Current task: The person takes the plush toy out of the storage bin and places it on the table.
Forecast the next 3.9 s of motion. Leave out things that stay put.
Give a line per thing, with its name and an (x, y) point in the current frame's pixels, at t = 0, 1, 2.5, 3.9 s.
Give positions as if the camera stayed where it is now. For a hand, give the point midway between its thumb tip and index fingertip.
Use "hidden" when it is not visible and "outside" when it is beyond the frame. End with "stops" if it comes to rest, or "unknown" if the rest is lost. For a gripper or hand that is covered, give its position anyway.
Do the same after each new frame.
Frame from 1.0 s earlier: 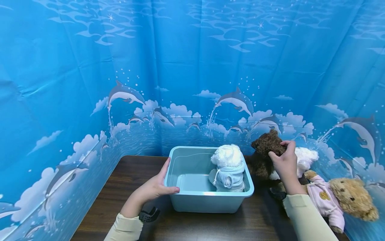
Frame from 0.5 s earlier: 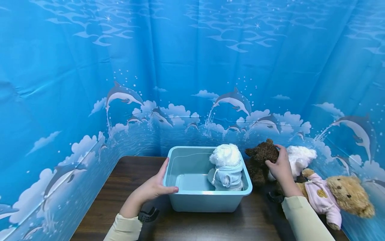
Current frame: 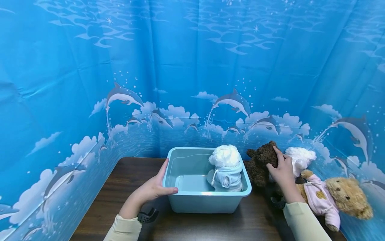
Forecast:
white teddy bear in blue hoodie: (226, 169) (226, 169) (223, 170) (227, 160)
right hand: (268, 155) (267, 147) (215, 155) (224, 149)

